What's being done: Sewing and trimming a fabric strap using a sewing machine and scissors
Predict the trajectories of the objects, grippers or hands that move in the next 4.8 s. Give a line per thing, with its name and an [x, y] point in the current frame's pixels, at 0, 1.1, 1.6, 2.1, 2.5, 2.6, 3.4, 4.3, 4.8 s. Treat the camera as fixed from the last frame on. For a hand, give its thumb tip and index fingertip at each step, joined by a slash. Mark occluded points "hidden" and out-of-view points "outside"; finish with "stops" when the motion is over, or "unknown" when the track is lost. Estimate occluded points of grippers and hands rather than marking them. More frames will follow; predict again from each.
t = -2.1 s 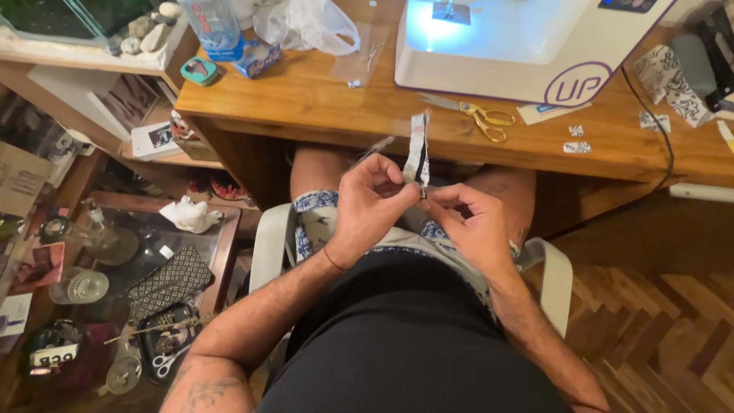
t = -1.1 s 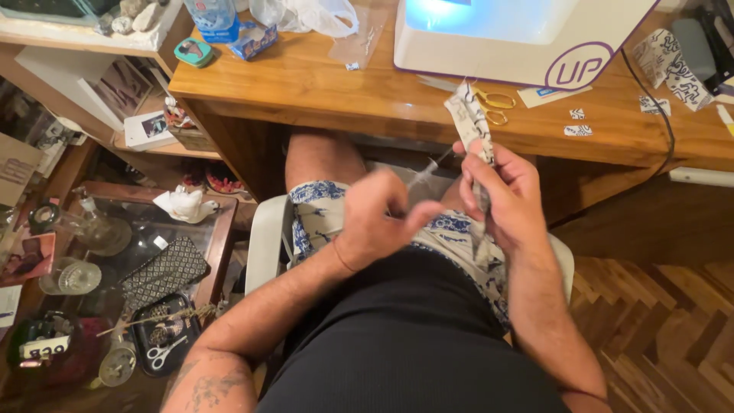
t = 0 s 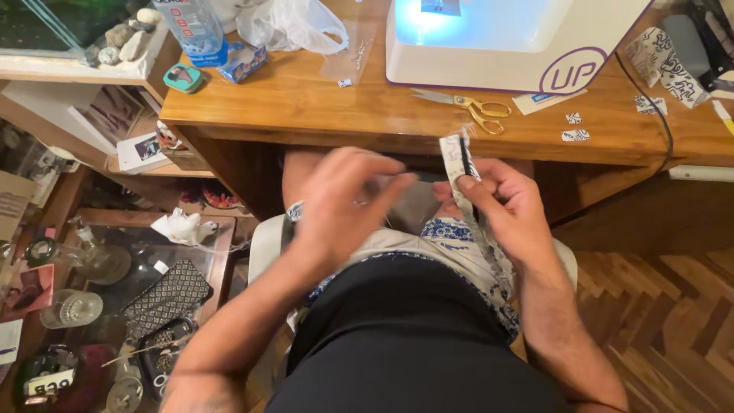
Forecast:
patterned fabric strap with black band: [473, 206] [484, 172] [475, 173] [475, 164] [465, 165] [467, 162] [486, 134] [443, 224] [432, 247]
gold-handled scissors: [468, 106] [468, 106] [468, 106] [468, 106] [468, 106] [468, 106] [469, 116] [531, 211] [486, 203]
left hand: [404, 180]/[398, 166] [497, 116]/[502, 76] [443, 71]/[440, 64] [401, 75]/[394, 64] [445, 91]/[439, 93] [437, 89]/[438, 96] outside/[487, 24] [418, 112]/[402, 118] [416, 222]/[409, 210]
right hand: [456, 182]/[453, 172] [487, 135]/[483, 136] [482, 106]/[477, 117] [488, 90]/[481, 92] [466, 100]/[462, 99] [467, 97]/[463, 97] [488, 122]/[487, 115] [510, 231]/[514, 210] [457, 232]/[471, 197]

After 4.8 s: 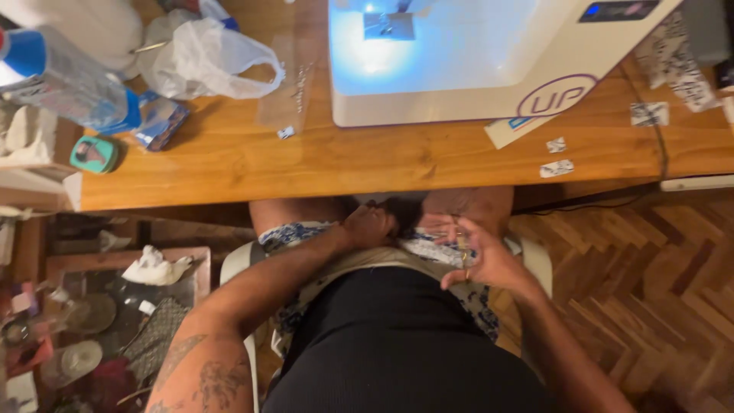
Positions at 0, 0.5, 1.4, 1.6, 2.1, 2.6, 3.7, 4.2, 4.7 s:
patterned fabric strap with black band: [419, 243] [408, 237] [447, 179] [453, 175] [475, 194] [489, 207] [440, 260] [450, 270] [511, 255]
gold-handled scissors: [462, 247] [454, 237] [489, 299] [482, 295] [489, 274] [483, 257] [633, 196] [627, 127] [621, 129]
left hand: [398, 233]/[389, 220] [414, 241]/[400, 238] [371, 196]/[389, 221] [383, 211]/[399, 233] [422, 239]/[433, 259] [439, 242]/[451, 264] [215, 162]/[210, 144] [419, 258]/[421, 246] [492, 250]/[493, 247]
right hand: [432, 285]/[446, 243] [420, 248]/[443, 242] [529, 357]/[487, 344] [521, 349]/[490, 345] [513, 331]/[492, 322] [498, 323]/[492, 308] [611, 226]/[605, 225] [602, 165]/[628, 159] [489, 268]/[489, 229]

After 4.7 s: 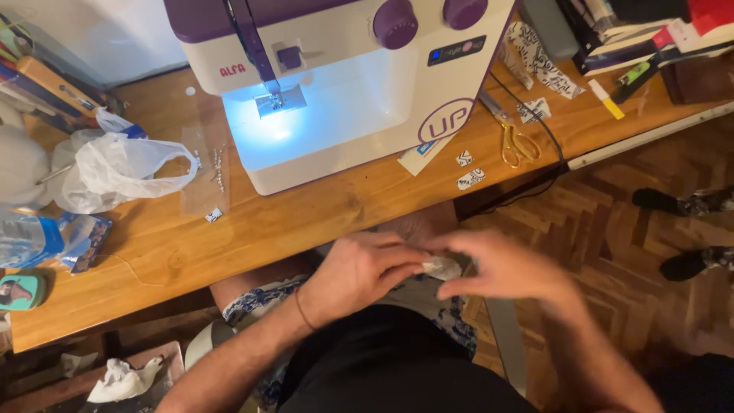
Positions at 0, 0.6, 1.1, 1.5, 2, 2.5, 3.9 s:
patterned fabric strap with black band: [442, 268] [466, 259] [489, 219] [498, 211] [496, 226] [491, 207] [446, 220]
small rectangular patterned fabric piece: [533, 110] [533, 110] [595, 144] [583, 147] [527, 171] [521, 148] [456, 152]
left hand: [423, 270]/[424, 265] [453, 253]/[461, 238] [479, 206]/[477, 177] [516, 193]/[497, 170] [524, 204]/[498, 177] [479, 184]/[488, 147] [436, 190]/[442, 164]
right hand: [430, 284]/[423, 246] [579, 127]/[556, 111] [614, 153]/[602, 147] [586, 165]/[589, 151] [510, 217]/[539, 180] [507, 187]/[538, 151] [446, 210]/[472, 144]

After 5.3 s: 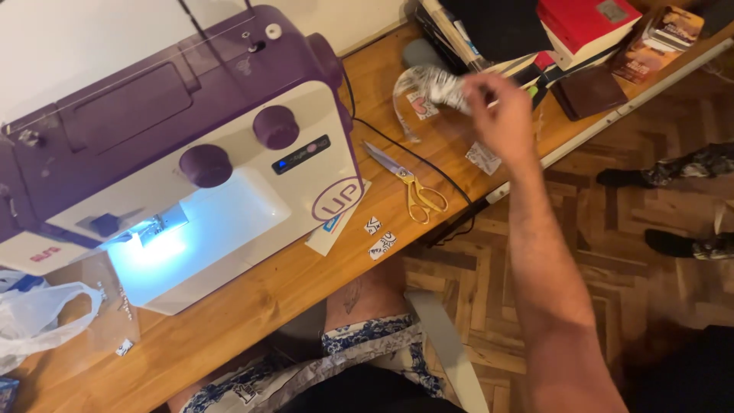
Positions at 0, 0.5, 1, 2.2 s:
patterned fabric strap with black band: [350, 358] [350, 358] [324, 324] outside
long patterned fabric scrap: [436, 87] [445, 114] [438, 142] [438, 142]
right hand: [465, 89]/[460, 82] [470, 106]/[461, 86] [301, 320]/[293, 300] outside

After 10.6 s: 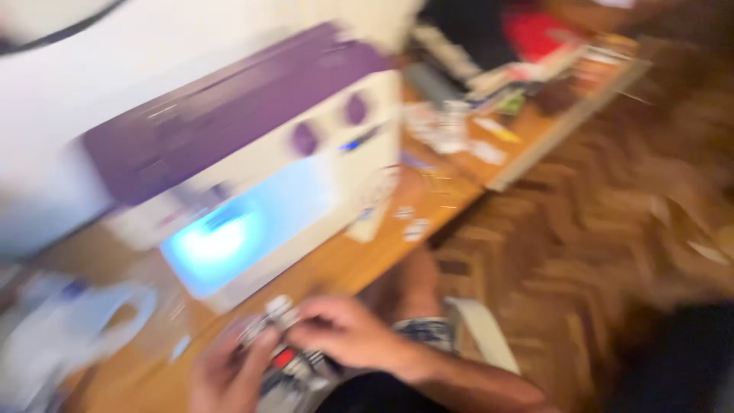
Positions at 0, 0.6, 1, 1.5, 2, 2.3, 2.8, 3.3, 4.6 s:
patterned fabric strap with black band: [287, 350] [254, 284] [242, 279] [246, 275] [246, 270] [236, 252] [252, 258] [241, 265] [258, 277]
left hand: [274, 332]/[282, 335] [214, 243]/[184, 241] [212, 240]/[190, 240] [228, 278]/[227, 247] [254, 294]/[236, 247] [262, 284]/[236, 256] [278, 282]/[239, 244] [223, 270]/[196, 250] [253, 288]/[243, 284]
right hand: [288, 333]/[279, 325] [243, 247]/[232, 216] [239, 249]/[222, 238] [260, 247]/[232, 234] [273, 236]/[235, 223] [271, 239]/[233, 223] [236, 227]/[243, 224] [247, 241]/[243, 238] [266, 264]/[252, 243]

